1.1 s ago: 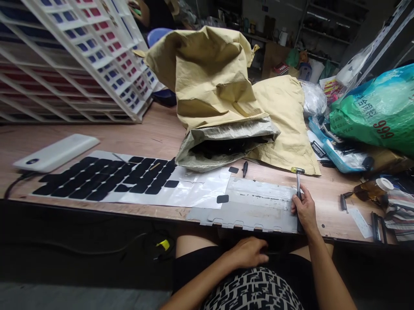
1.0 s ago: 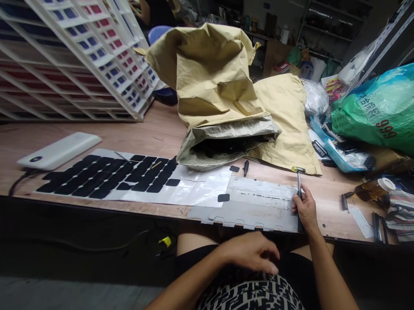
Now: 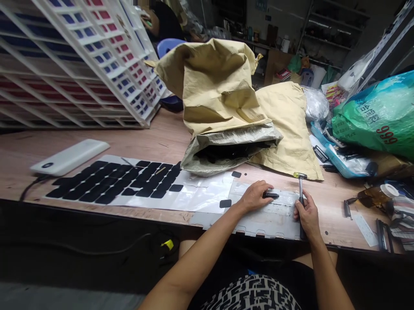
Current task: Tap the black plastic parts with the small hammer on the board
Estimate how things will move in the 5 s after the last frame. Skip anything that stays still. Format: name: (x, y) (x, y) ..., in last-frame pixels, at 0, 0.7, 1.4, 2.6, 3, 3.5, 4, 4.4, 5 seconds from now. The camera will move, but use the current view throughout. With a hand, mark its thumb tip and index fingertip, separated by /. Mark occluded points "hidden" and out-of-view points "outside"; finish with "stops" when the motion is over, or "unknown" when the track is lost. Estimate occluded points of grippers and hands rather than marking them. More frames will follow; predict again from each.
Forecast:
small hammer: (301, 202) (302, 203) (301, 203) hidden (287, 209) (286, 213) (299, 192) stops
black plastic part: (270, 195) (269, 194) (270, 194) (270, 196) (270, 194) (270, 196) (270, 196) (276, 268) hidden
left hand: (272, 199)/(274, 191) (271, 197)/(271, 194) (271, 198)/(271, 195) (270, 199)/(272, 195) (270, 199)/(272, 196) (270, 199)/(271, 196) (269, 198)/(270, 195) (275, 276)/(278, 269) (270, 280)/(276, 267)

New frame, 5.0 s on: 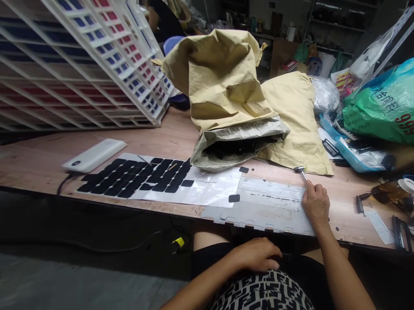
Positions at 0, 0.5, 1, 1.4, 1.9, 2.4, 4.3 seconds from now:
small hammer: (307, 185) (308, 185) (308, 187) (307, 188) (302, 196) (288, 207) (313, 184)
left hand: (279, 273)/(285, 260) (254, 154)/(257, 150) (277, 184)/(278, 182) (276, 193)/(279, 189) (277, 192)/(279, 188) (277, 191)/(276, 190) (280, 264)/(282, 254)
right hand: (309, 191)/(308, 181) (309, 192)/(308, 181) (309, 192)/(308, 182) (308, 191)/(308, 182) (303, 201)/(300, 190) (292, 212)/(287, 197) (313, 188)/(314, 179)

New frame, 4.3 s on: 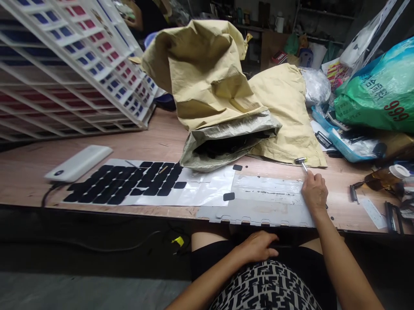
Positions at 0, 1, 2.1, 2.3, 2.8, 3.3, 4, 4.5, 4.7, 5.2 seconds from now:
black plastic part: hidden (258, 164) (277, 186) stops
left hand: (278, 255)/(280, 246) (258, 166)/(257, 164) (275, 189)/(275, 185) stops

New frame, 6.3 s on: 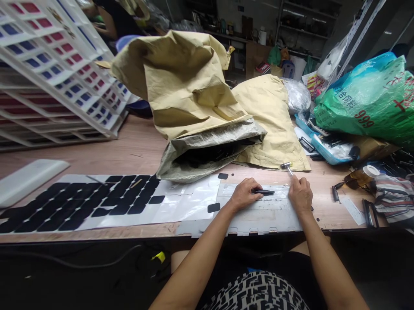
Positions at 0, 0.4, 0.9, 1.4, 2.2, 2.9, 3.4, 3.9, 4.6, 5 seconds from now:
small hammer: (294, 182) (295, 181) (294, 181) (294, 181) (294, 181) (293, 186) (273, 205) (278, 203) (292, 175) (292, 176)
black plastic part: (263, 191) (264, 191) (263, 193) (263, 192) (264, 192) (264, 191) (262, 191) (262, 191) (269, 227) hidden
left hand: (261, 195)/(262, 191) (261, 195)/(262, 192) (261, 195)/(262, 192) (261, 196)/(262, 193) (261, 196)/(262, 192) (261, 195)/(262, 191) (262, 195)/(260, 193) (262, 195)/(262, 192) (268, 233)/(269, 229) (257, 251)/(259, 244)
right hand: (295, 184)/(293, 176) (295, 184)/(294, 176) (295, 184)/(293, 176) (295, 184)/(293, 176) (295, 184)/(294, 175) (292, 189)/(290, 181) (275, 210)/(271, 197) (281, 207)/(277, 196) (292, 178)/(292, 172) (292, 178)/(292, 172)

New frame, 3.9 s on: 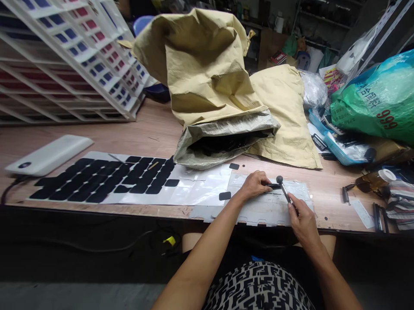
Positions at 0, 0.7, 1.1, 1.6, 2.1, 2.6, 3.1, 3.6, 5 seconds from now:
small hammer: (289, 199) (302, 173) (302, 173) (301, 173) (302, 174) (302, 174) (282, 200) (284, 201) (304, 176)
black plastic part: (272, 185) (278, 221) hidden hidden hidden hidden hidden hidden hidden
black plastic part: hidden hidden hidden (240, 150) (237, 158) (266, 185) (264, 185) (265, 185) hidden
left hand: (271, 189)/(271, 187) (277, 227)/(279, 223) (262, 242)/(264, 236) (242, 151)/(241, 151) (241, 162)/(239, 159) (267, 190)/(266, 185) (267, 188)/(268, 184) (267, 188)/(267, 183) (276, 262)/(282, 253)
right hand: (291, 203)/(287, 192) (302, 175)/(303, 169) (303, 175)/(303, 169) (302, 176)/(302, 170) (302, 176)/(303, 170) (303, 175)/(302, 169) (284, 206)/(278, 194) (288, 205)/(283, 195) (305, 178)/(305, 171)

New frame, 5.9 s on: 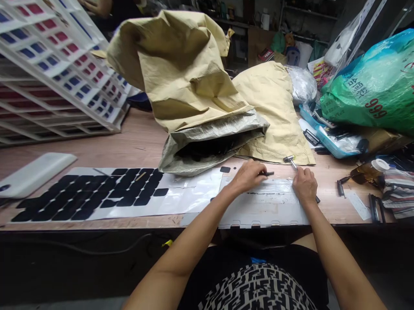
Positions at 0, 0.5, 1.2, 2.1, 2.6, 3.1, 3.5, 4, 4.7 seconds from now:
small hammer: (298, 174) (299, 173) (276, 196) (296, 169) (295, 170) (295, 170) (294, 170) (295, 171) (293, 177)
black plastic part: (266, 174) (267, 185) (266, 183) (267, 184) (277, 251) hidden hidden hidden hidden
black plastic part: hidden hidden hidden hidden hidden hidden (228, 149) (242, 163) (266, 184)
left hand: (266, 175)/(265, 173) (266, 189)/(266, 185) (266, 189)/(267, 169) (266, 186)/(265, 183) (272, 250)/(276, 246) (275, 238)/(281, 232) (229, 149)/(226, 149) (246, 167)/(244, 166) (264, 187)/(264, 184)
right hand: (298, 175)/(298, 168) (300, 175)/(298, 168) (278, 200)/(273, 190) (296, 170)/(294, 164) (295, 171)/(294, 165) (294, 172)/(294, 165) (294, 172)/(294, 165) (294, 173)/(294, 166) (294, 179)/(291, 170)

